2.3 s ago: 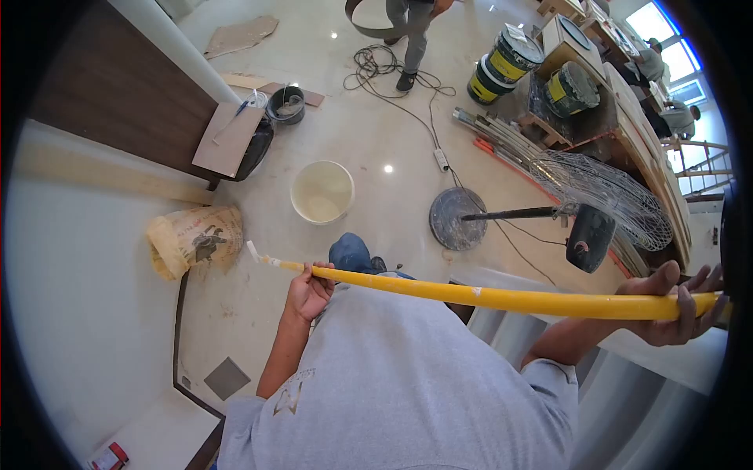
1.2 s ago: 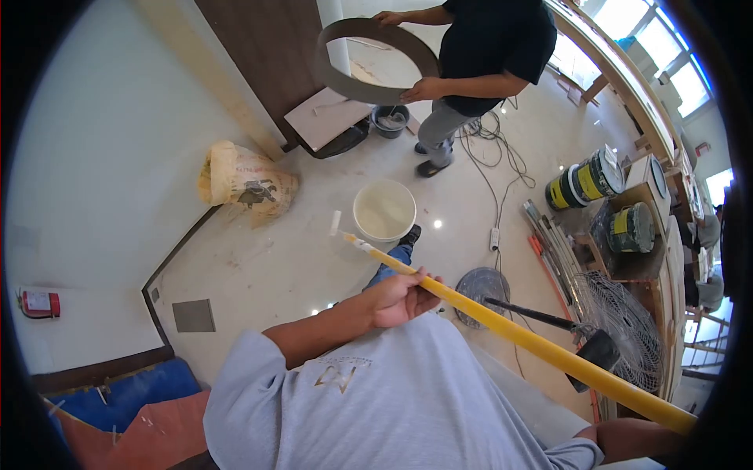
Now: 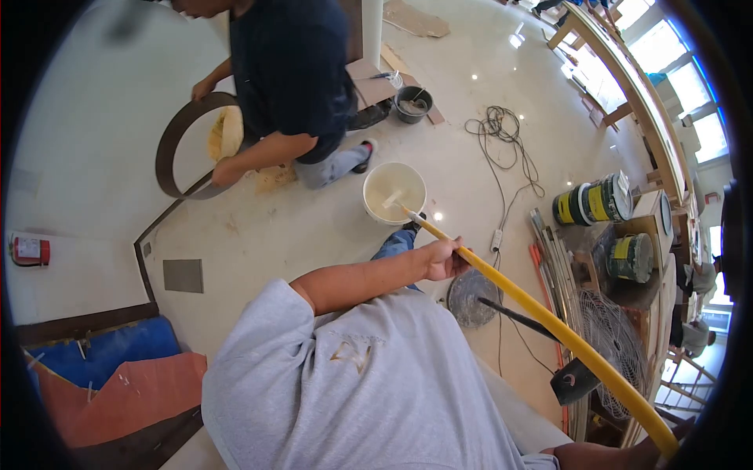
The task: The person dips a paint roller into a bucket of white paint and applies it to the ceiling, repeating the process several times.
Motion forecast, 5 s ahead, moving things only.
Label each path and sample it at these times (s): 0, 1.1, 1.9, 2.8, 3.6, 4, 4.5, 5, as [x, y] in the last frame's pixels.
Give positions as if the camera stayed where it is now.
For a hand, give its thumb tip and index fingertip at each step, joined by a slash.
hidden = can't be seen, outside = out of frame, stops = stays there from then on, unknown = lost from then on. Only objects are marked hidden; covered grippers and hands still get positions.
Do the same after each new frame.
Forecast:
paint roller with yellow extension pole: [518, 295] [491, 285] [463, 239] [459, 255] [466, 256] [486, 269] [507, 280] [540, 260]
left hand: [461, 238]/[468, 248] [397, 200]/[405, 208] [397, 196]/[401, 198] [393, 202]/[399, 205] [400, 201]/[406, 204] [408, 208]/[412, 209] [419, 209]/[423, 215] [430, 211]/[435, 213]

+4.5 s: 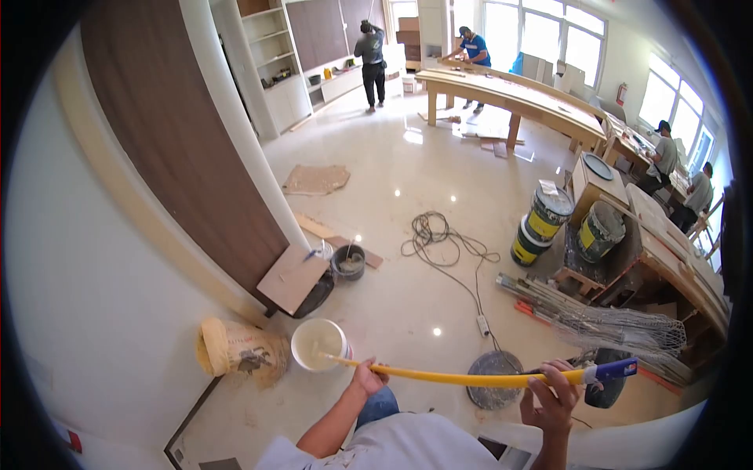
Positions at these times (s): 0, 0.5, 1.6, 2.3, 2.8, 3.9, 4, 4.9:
paint roller with yellow extension pole: [453, 378] [460, 353] [506, 364] [506, 370] [510, 370] [505, 372] [504, 372] [511, 368]
left hand: [375, 359]/[380, 362] [385, 356]/[389, 356] [413, 364]/[421, 362] [410, 369]/[418, 366] [413, 368]/[422, 366] [413, 369]/[422, 366] [413, 369]/[421, 366] [425, 367]/[432, 364]
right hand: [528, 388]/[532, 381] [623, 300]/[672, 292] [630, 339]/[627, 333] [653, 350]/[626, 354] [652, 349]/[626, 354] [647, 361]/[625, 357] [647, 361]/[625, 357] [651, 351]/[630, 347]

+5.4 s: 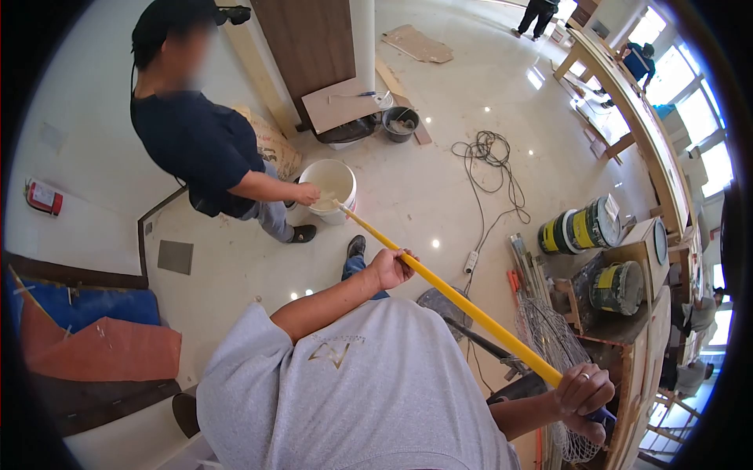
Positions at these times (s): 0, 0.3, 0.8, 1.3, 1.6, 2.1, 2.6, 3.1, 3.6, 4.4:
paint roller with yellow extension pole: [449, 293] [451, 297] [452, 297] [457, 299] [460, 300] [446, 276] [448, 275] [454, 279] [455, 275] [476, 297]
left hand: [402, 250]/[408, 252] [401, 252]/[408, 252] [401, 252]/[407, 254] [400, 250]/[405, 251] [400, 249]/[403, 250] [388, 226]/[389, 230] [394, 223]/[396, 233] [392, 219]/[399, 233] [390, 219]/[400, 233] [401, 229]/[418, 247]
right hand: [595, 432]/[584, 408] [592, 436]/[582, 412] [593, 439]/[583, 410] [594, 437]/[586, 410] [602, 430]/[591, 411] [573, 378]/[561, 369] [594, 396]/[584, 384] [608, 406]/[596, 393] [600, 371]/[591, 371] [622, 419]/[612, 412]

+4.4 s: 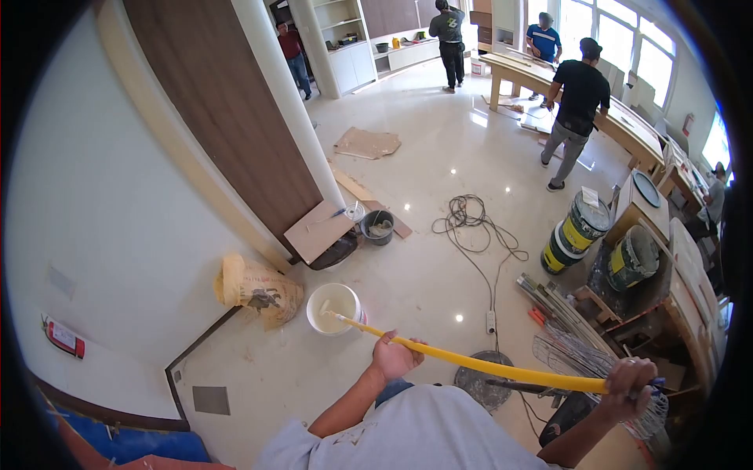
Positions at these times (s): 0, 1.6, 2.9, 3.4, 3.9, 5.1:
paint roller with yellow extension pole: [465, 362] hidden hidden [464, 370] [462, 365] [471, 345]

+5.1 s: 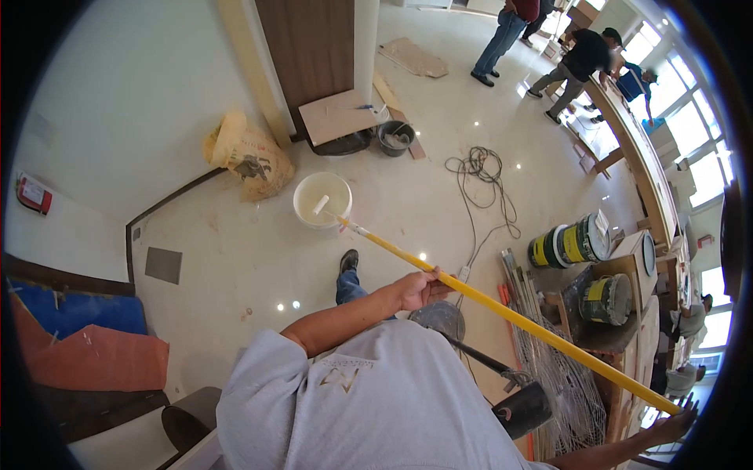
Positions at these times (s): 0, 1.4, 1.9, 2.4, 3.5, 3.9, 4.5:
paint roller with yellow extension pole: [482, 300] outside hidden hidden hidden hidden hidden

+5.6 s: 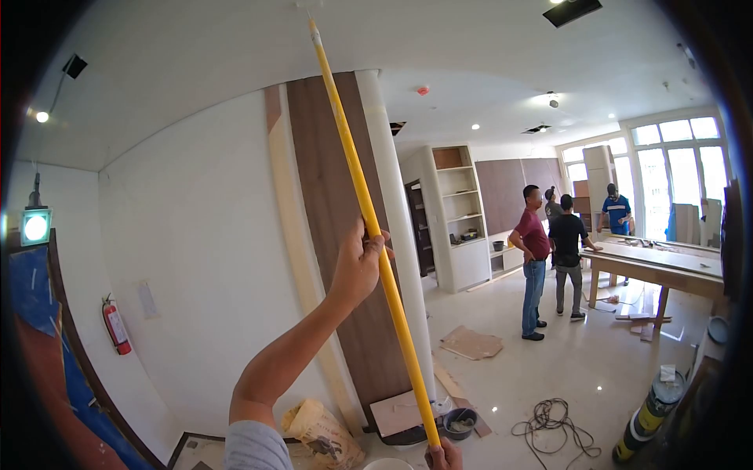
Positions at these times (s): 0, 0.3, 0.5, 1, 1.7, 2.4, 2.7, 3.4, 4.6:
paint roller with yellow extension pole: [371, 223] [393, 220] [409, 214] [433, 216] [400, 231] [374, 219] [369, 214] [400, 218] [455, 237]
left hand: [380, 234]/[384, 225] [421, 265]/[410, 227] [445, 283]/[424, 233] [475, 288]/[448, 236] [412, 245]/[410, 232] [379, 221]/[383, 221] [374, 216]/[378, 216] [435, 300]/[426, 281] [518, 436]/[489, 342]
right hand: [435, 444]/[431, 449] outside outside outside [460, 423]/[458, 437] [417, 337]/[415, 355] [411, 327]/[408, 345] [461, 426]/[454, 439] outside

